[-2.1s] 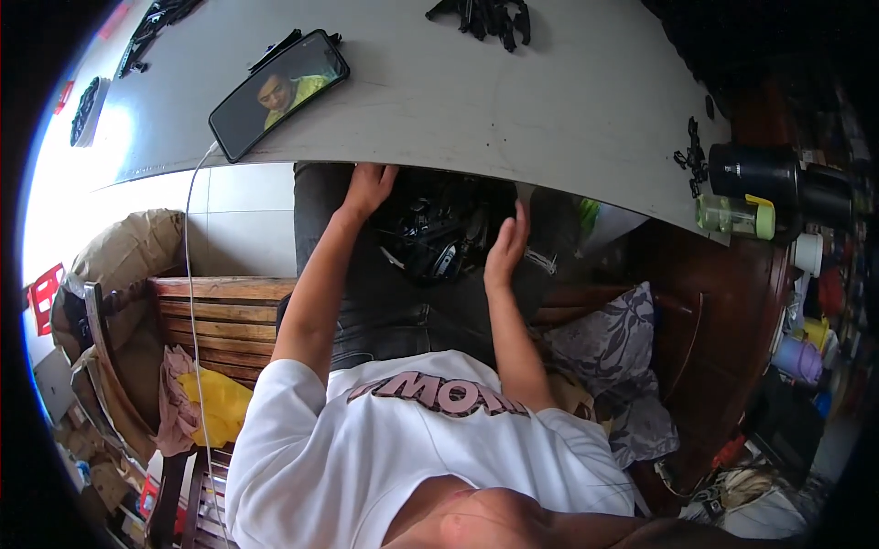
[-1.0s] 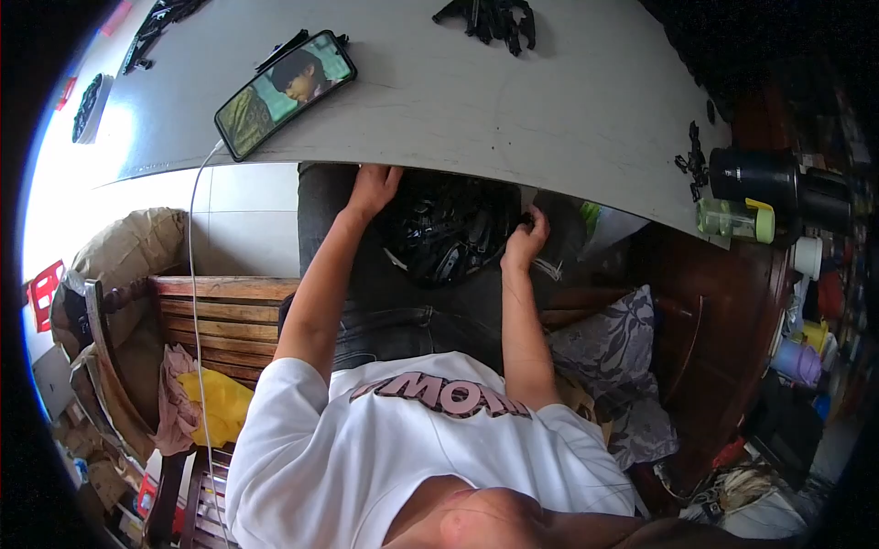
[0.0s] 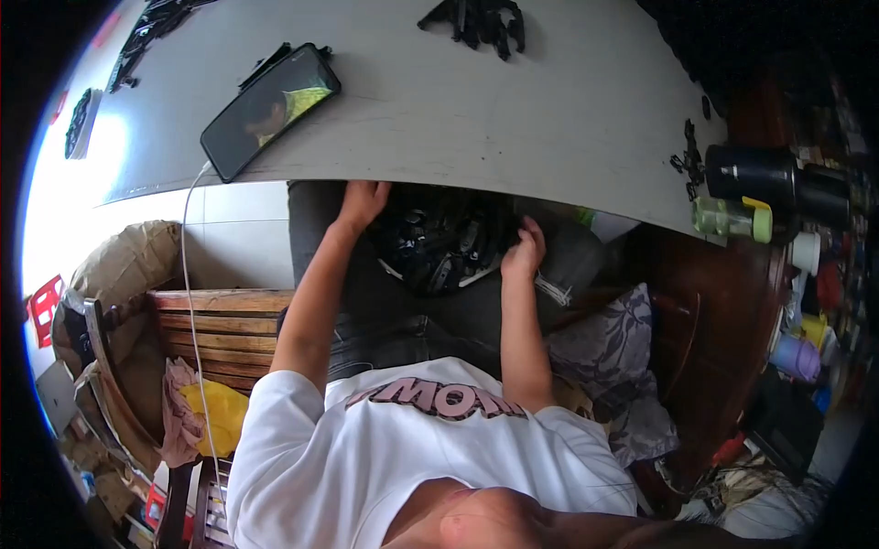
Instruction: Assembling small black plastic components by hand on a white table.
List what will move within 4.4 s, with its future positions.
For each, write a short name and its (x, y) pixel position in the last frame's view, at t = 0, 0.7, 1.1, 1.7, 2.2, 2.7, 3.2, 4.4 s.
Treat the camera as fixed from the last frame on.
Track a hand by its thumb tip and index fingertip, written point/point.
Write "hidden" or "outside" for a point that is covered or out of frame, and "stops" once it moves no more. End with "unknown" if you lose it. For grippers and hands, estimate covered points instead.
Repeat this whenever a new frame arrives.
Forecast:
white bucket of black plastic parts: (442, 236) (442, 235) (435, 238) (430, 241) stops
left hand: (390, 177)/(389, 163) (375, 171)/(377, 162) stops
right hand: (520, 232)/(529, 215) (518, 238)/(536, 220) (511, 222)/(519, 199) (412, 184)/(403, 169) (392, 173)/(395, 152) (395, 173)/(394, 150) (434, 173)/(435, 155) (391, 178)/(389, 158)

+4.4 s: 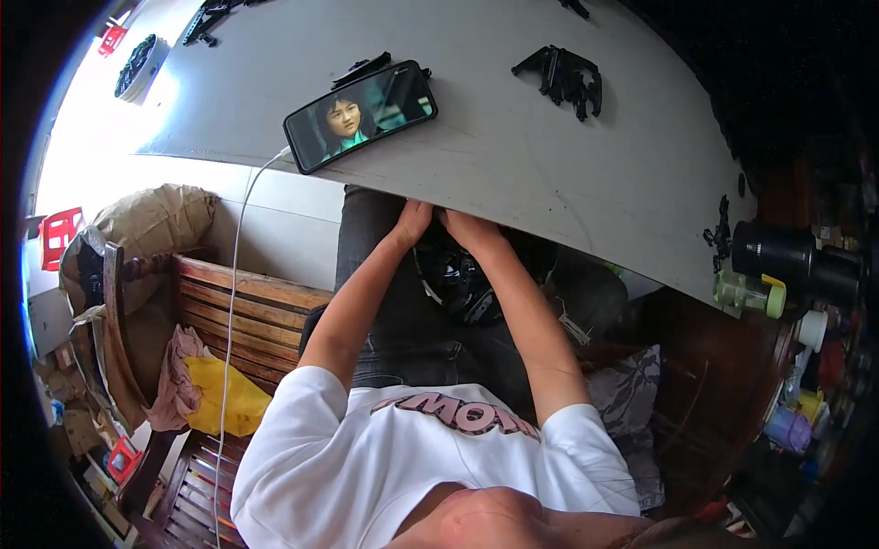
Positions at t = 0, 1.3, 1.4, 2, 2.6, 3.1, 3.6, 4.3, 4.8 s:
white bucket of black plastic parts: (474, 274) (478, 267) (480, 267) (492, 271) stops
left hand: (433, 188)/(438, 181) (428, 186)/(429, 180) (429, 186)/(429, 180) (427, 183)/(429, 180) (430, 236)/(437, 216) (482, 256)/(498, 232) (455, 273)/(465, 253) (451, 273)/(461, 254) (475, 269)/(481, 251)
right hand: (446, 203)/(448, 184) (540, 261)/(550, 253) (541, 262)/(550, 253) (568, 268)/(569, 260) (572, 116)/(592, 96) (585, 117)/(605, 102) (590, 120)/(605, 107) (592, 123)/(600, 111) (591, 125)/(596, 114)

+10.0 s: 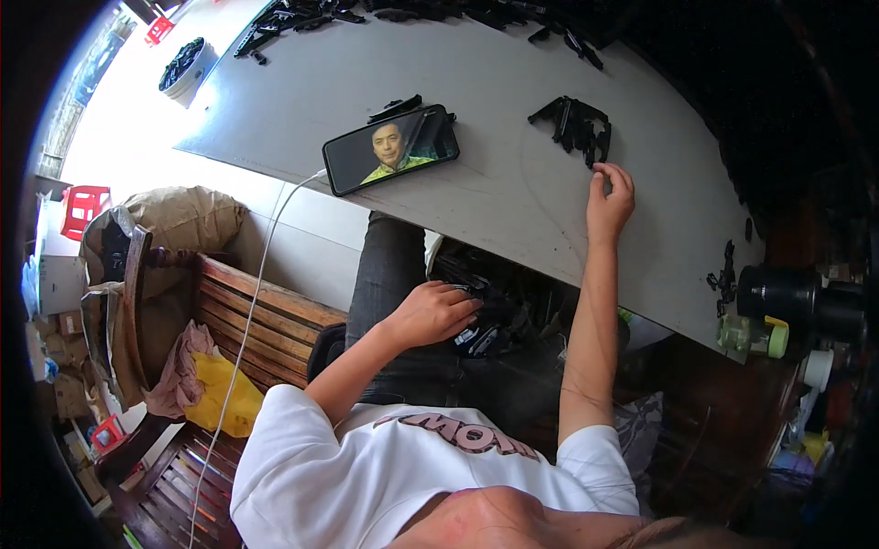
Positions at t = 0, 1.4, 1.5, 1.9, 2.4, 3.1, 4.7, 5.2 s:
handful of short black plastic pieces: hidden hidden hidden hidden hidden hidden (719, 162) (637, 156)
left hand: (471, 318)/(476, 304) (470, 319)/(476, 305) (470, 319)/(476, 305) (472, 319)/(475, 305) (470, 320)/(476, 306) (500, 317)/(506, 304) (551, 238)/(566, 212) (588, 156)/(600, 127)
right hand: (600, 174)/(598, 166) (597, 175)/(595, 167) (597, 174)/(595, 166) (598, 175)/(595, 167) (599, 174)/(598, 167) (598, 173)/(596, 167) (700, 151)/(713, 153) (619, 163)/(633, 150)

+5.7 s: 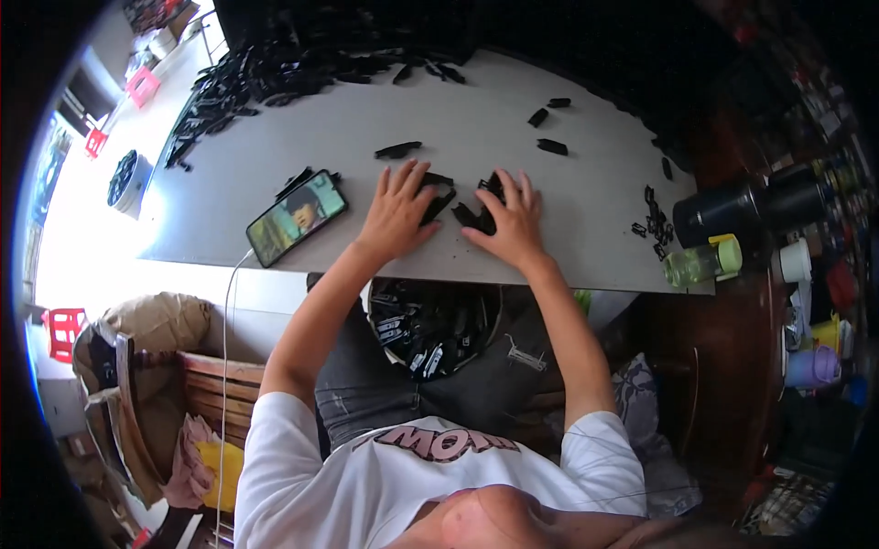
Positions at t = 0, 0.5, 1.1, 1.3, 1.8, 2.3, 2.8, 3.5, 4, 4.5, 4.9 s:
long black plastic piece: hidden hidden (447, 262) (442, 269) (466, 287) hidden hidden hidden hidden hidden hidden
black plastic shell: (464, 215) (475, 215) (483, 276) (467, 287) (478, 293) hidden hidden hidden hidden hidden hidden
long black plastic piece: hidden hidden hidden hidden hidden hidden (443, 219) (470, 280) hidden hidden hidden
black plastic shell: hidden hidden hidden hidden hidden (492, 214) (518, 231) (492, 287) hidden hidden hidden
long black plastic piece: hidden hidden hidden hidden hidden hidden hidden hidden hidden (471, 225) (478, 266)
black plastic shell: hidden hidden hidden hidden hidden hidden hidden (493, 213) (497, 215) (478, 268) (499, 269)
left hand: (434, 222)/(437, 189) (434, 239)/(441, 222) (431, 263)/(443, 254) (426, 270)/(441, 269) (465, 308)/(472, 290) (430, 232)/(430, 213) (432, 235)/(433, 216) (474, 302)/(479, 283) (421, 216)/(432, 202) (468, 244)/(460, 229) (478, 288)/(471, 261)
right hand: (471, 229)/(483, 197) (480, 223)/(484, 205) (499, 268)/(489, 264) (473, 279)/(468, 278) (470, 292)/(478, 264) (493, 213)/(506, 199) (530, 229)/(527, 224) (470, 281)/(483, 266) (519, 235)/(521, 227) (497, 272)/(500, 260) (491, 275)/(498, 271)

